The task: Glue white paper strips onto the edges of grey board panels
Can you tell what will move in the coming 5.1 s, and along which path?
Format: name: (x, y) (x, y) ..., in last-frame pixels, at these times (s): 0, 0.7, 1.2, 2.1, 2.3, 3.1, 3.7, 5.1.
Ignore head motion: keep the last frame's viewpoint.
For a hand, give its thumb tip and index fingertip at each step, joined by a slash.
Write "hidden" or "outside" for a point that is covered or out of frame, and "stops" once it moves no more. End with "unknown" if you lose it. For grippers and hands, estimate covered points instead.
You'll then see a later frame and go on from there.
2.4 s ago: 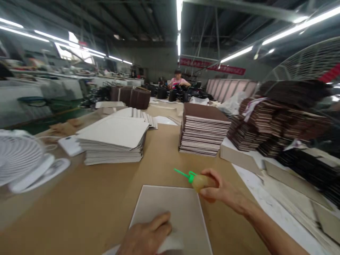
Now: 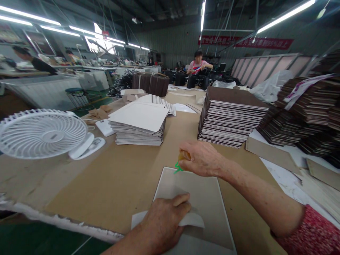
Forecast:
glue bottle with green nozzle: (183, 157) (184, 155) (178, 155) (189, 157) (194, 158) (218, 161) (241, 167) (235, 165)
right hand: (182, 161)/(185, 157) (180, 161)/(183, 156) (177, 159)/(179, 155) (185, 161)/(189, 156) (190, 161)/(193, 157) (211, 165)/(216, 162) (232, 167)/(234, 164) (228, 166)/(231, 164)

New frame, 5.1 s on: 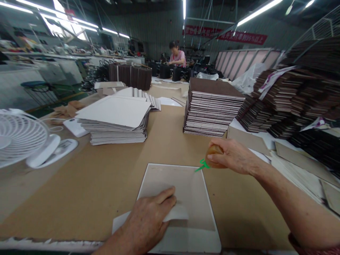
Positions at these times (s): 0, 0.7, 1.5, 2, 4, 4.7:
glue bottle with green nozzle: (214, 154) (191, 155) (219, 162) (215, 163) (234, 149) (234, 149)
bunch of white paper strips: (175, 213) (175, 213) (176, 214) (175, 214) (143, 186) (168, 192)
left hand: (158, 218)/(175, 202) (158, 219)/(176, 202) (159, 217)/(176, 201) (158, 218)/(176, 201) (160, 174)/(158, 179) (183, 185)/(182, 194)
right hand: (209, 155)/(212, 153) (187, 157)/(190, 153) (216, 159)/(218, 158) (211, 161)/(213, 158) unknown

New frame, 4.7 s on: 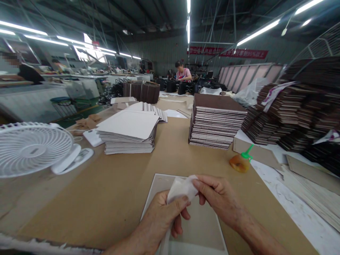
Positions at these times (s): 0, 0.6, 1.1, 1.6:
bunch of white paper strips: (174, 202) (154, 197) (139, 194) (146, 182)
single white paper strip: (190, 186) (180, 186) (181, 193) (180, 184)
right hand: (194, 180)/(193, 195) (208, 179)/(209, 187) (207, 192)/(211, 205) (203, 184)/(205, 181)

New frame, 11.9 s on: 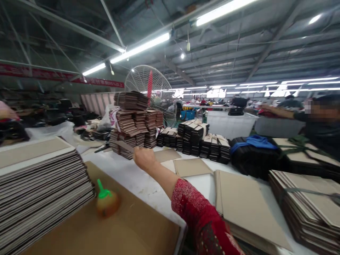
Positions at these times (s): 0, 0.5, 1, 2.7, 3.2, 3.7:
plain grey board sheet: (125, 147) (137, 152) (149, 143) hidden hidden hidden
right hand: (135, 154)/(138, 151) (171, 158)/(165, 162) (166, 177)/(168, 179) unknown

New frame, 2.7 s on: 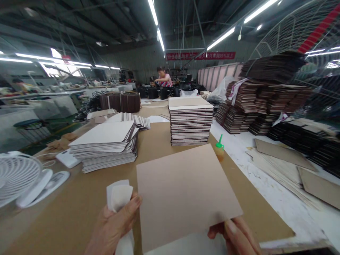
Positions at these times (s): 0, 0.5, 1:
bunch of white paper strips: (120, 202) (121, 204) (132, 209)
plain grey board sheet: (185, 195) (178, 213) (183, 217)
left hand: (142, 198)/(138, 196) (140, 210)/(133, 207) (148, 206)/(143, 207)

